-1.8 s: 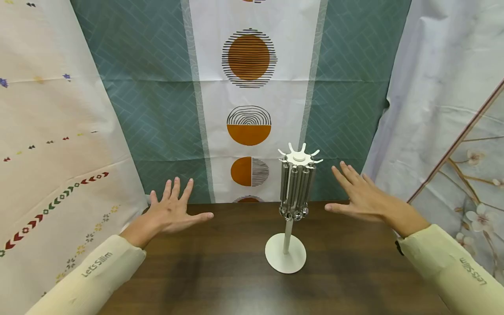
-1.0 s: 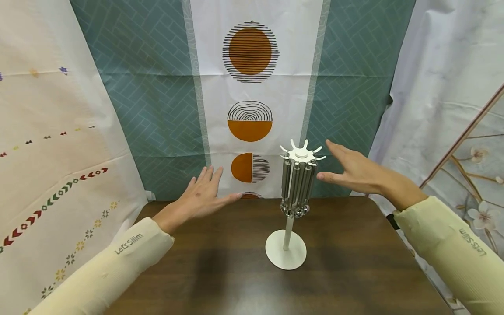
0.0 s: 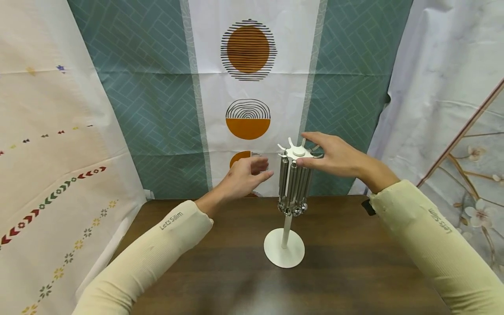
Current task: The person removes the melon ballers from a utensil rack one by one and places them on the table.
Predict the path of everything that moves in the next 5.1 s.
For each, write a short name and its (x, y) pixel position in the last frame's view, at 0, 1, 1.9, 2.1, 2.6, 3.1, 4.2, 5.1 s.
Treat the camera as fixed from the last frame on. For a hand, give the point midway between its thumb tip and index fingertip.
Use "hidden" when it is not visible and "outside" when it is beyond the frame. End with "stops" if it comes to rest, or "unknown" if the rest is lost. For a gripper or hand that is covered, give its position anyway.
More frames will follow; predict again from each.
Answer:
steel melon baller: (283, 181) (282, 180) (275, 174) (271, 175) (264, 181) (258, 194) (256, 223) (253, 241)
left hand: (269, 167) (281, 171) (276, 169) (271, 168) (265, 174) (259, 184) (256, 213) (253, 231)

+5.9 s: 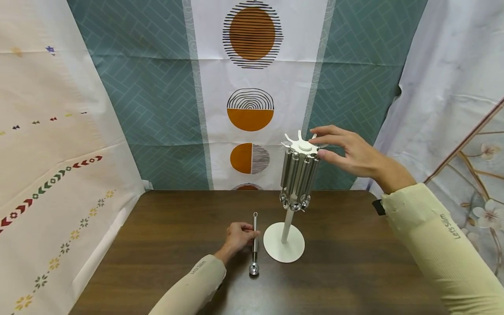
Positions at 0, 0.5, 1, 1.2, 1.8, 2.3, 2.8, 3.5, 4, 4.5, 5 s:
left hand: (255, 233) (256, 237) (254, 239) (253, 240) (253, 233) (261, 212) (266, 198) (276, 179) (284, 178) (282, 178) (276, 174)

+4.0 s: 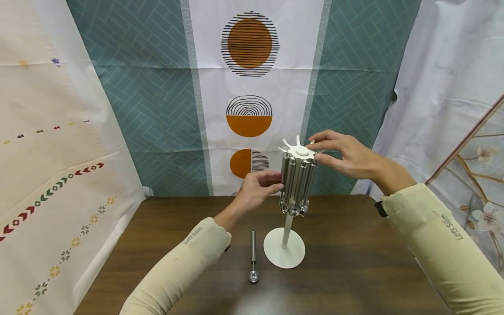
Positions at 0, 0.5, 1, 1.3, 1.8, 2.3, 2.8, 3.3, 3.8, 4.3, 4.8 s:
steel melon baller: (283, 180) (282, 180) (275, 175) (271, 180) (264, 194) (256, 212) (249, 225) (245, 236) (242, 244) (240, 252) (239, 255)
left hand: (282, 182) (280, 183) (274, 178) (269, 183) (262, 195) (255, 211) (249, 225) (244, 234) (241, 242) (239, 250) (238, 254)

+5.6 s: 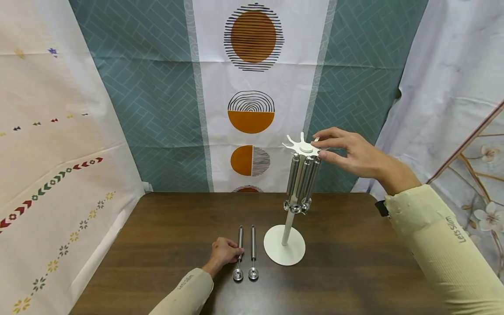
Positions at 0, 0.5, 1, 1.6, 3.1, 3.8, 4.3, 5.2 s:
steel melon baller with oval scoop: hidden (291, 181) (291, 181) (291, 181) (287, 178) (278, 178) (269, 190) (247, 211)
left hand: (239, 252) (241, 240) (258, 218) (274, 195) (286, 184) (276, 181) (268, 193) (246, 212)

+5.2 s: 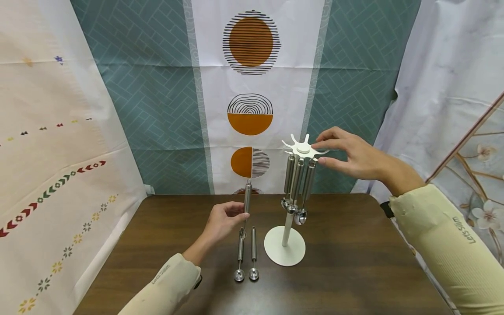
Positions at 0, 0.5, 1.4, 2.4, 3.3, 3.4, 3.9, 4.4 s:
steel melon baller with oval scoop: (247, 210) (240, 216) (231, 227) (226, 246) (226, 252) stops
left hand: (245, 212) (239, 218) (230, 229) (226, 246) (225, 254) (225, 254) (224, 254) (224, 248)

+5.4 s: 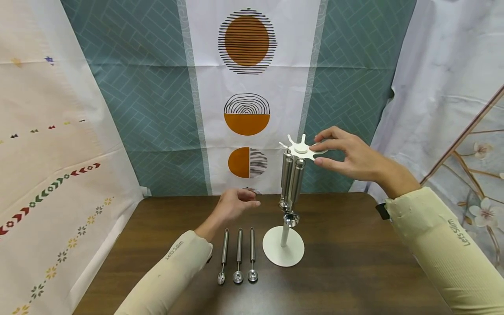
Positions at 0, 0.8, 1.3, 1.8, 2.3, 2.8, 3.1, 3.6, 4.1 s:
steel melon baller: (283, 179) (283, 179) (285, 180) (283, 179) (280, 176) (267, 184) (258, 194) (244, 215) (232, 225)
left hand: (256, 201) (280, 176) (284, 177) (283, 178) (280, 176) (266, 183) (258, 194) (242, 212) (230, 222)

